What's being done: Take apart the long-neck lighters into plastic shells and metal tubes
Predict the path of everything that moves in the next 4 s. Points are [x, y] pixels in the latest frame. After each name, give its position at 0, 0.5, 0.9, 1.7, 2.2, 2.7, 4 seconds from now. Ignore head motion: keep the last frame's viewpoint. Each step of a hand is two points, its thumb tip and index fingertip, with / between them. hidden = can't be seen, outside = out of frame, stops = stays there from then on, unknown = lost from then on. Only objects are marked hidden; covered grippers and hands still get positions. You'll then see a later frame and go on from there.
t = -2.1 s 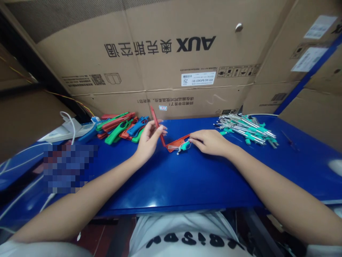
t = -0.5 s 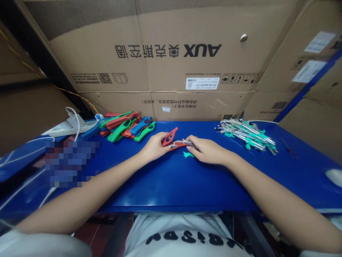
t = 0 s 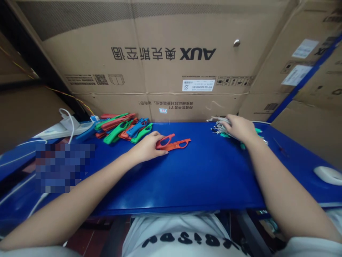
red lighter shell half: [165, 141] [177, 142] [174, 144] [138, 121] [135, 124] [135, 124] hidden
red lighter shell half: [177, 146] [178, 145] [176, 147] [138, 124] [134, 127] [134, 127] hidden
red lighter shell half: hidden hidden hidden hidden hidden [118, 116] [185, 144]
red lighter shell half: hidden hidden hidden hidden hidden [117, 118] [187, 151]
left hand: [167, 152]/[167, 144] [173, 151]/[179, 139] [174, 152]/[175, 138] [136, 127]/[136, 120] [118, 124]/[112, 120] [114, 119]/[112, 121] [180, 157]/[181, 143]
right hand: [220, 122]/[225, 124] [210, 121]/[209, 113] [183, 147]/[178, 138] [186, 145]/[181, 134] [188, 142]/[183, 142] [189, 143]/[184, 143] [196, 140]/[191, 143]

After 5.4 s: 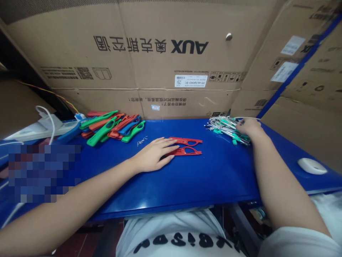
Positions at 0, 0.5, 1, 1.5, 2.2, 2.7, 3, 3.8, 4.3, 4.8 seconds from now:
red lighter shell half: [185, 151] [185, 151] [185, 151] [176, 150] [175, 151] [178, 150] [178, 150] [177, 153] [177, 153] [175, 154]
metal lighter tube with green tip: hidden hidden [209, 118] [196, 132] [190, 145] [195, 147] [195, 150] [194, 153] [194, 152] [185, 155]
left hand: [173, 157]/[181, 148] [171, 155]/[177, 150] [170, 157]/[177, 148] [174, 151]/[170, 137] [168, 140]/[169, 140] [171, 147]/[175, 145] [172, 149]/[176, 148] [172, 152]/[175, 150] [171, 152]/[174, 152] [171, 150]/[173, 151]
right hand: [236, 128]/[237, 126] [234, 125]/[233, 123] [211, 121]/[212, 119] [194, 135]/[196, 132] [190, 145]/[188, 148] [196, 149]/[196, 149] [195, 151]/[196, 151] [196, 152]/[194, 155] [196, 151]/[196, 154] [184, 157]/[182, 155]

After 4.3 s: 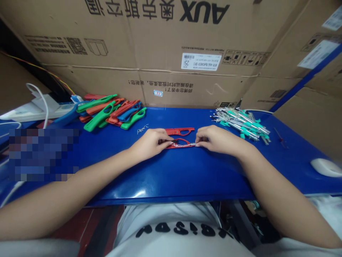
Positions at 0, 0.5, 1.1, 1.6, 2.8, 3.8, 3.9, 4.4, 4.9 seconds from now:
red lighter shell half: [179, 144] [176, 145] [175, 143] [177, 142] [175, 143] [173, 150] [173, 150] [174, 149] [178, 148]
metal lighter tube with green tip: [197, 144] [187, 146] [184, 144] [191, 142] [190, 143] hidden hidden hidden hidden
left hand: [172, 143]/[176, 142] [172, 140]/[175, 141] [172, 138]/[174, 138] [172, 140]/[173, 141] [170, 143]/[173, 145] [173, 155]/[182, 143] [173, 155]/[182, 145] [172, 153]/[181, 145] [174, 151]/[179, 151]
right hand: [199, 143]/[199, 146] [186, 148]/[183, 147] [184, 145]/[185, 145] [187, 139]/[188, 140] [185, 143]/[186, 144] [187, 148]/[191, 149] [188, 149]/[188, 148] stops

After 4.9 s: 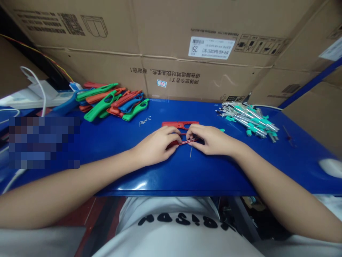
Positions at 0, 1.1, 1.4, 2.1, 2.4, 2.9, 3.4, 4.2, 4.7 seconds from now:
right hand: [191, 144]/[189, 142] [193, 144]/[190, 142] [192, 144]/[191, 144] [192, 144]/[190, 146] [192, 145]/[188, 145] [193, 145]/[188, 146] [193, 146]/[188, 147] [192, 150]/[189, 148] [192, 151]/[188, 149]

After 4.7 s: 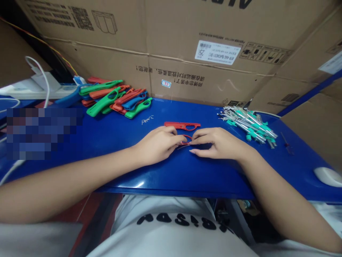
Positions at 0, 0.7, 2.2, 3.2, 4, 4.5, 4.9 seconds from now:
red lighter shell half: [183, 141] [180, 140] [180, 141] [180, 142] [177, 142] stops
green lighter trigger: hidden hidden [196, 128] [199, 129] [184, 140] stops
left hand: [179, 143]/[185, 143] [179, 142]/[178, 137] [177, 145]/[179, 139] stops
right hand: [193, 152]/[190, 150] [228, 126]/[228, 124] [200, 129]/[200, 130] [201, 129]/[205, 128] [189, 141]/[189, 143] [189, 141]/[188, 144] [191, 143]/[189, 147]

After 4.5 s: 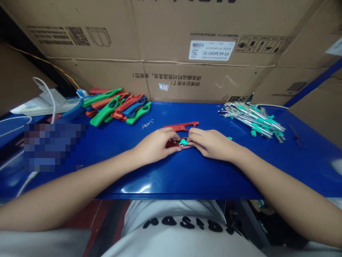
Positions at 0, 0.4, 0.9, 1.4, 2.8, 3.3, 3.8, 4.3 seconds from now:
red lighter shell half: [177, 144] [176, 145] [179, 144] [181, 142] [183, 143] [186, 139] stops
left hand: [181, 148]/[180, 143] [180, 148]/[179, 143] [182, 150]/[183, 145] [181, 143]/[182, 146] [181, 140]/[182, 144] [179, 143]/[184, 135] [179, 143]/[183, 139] [179, 144]/[183, 142]
right hand: [190, 143]/[190, 145] [192, 144]/[191, 148] [191, 145]/[186, 137] [191, 145]/[186, 139] [199, 143]/[201, 145] [199, 138]/[202, 139] [222, 112]/[223, 110] [247, 109]/[244, 105]

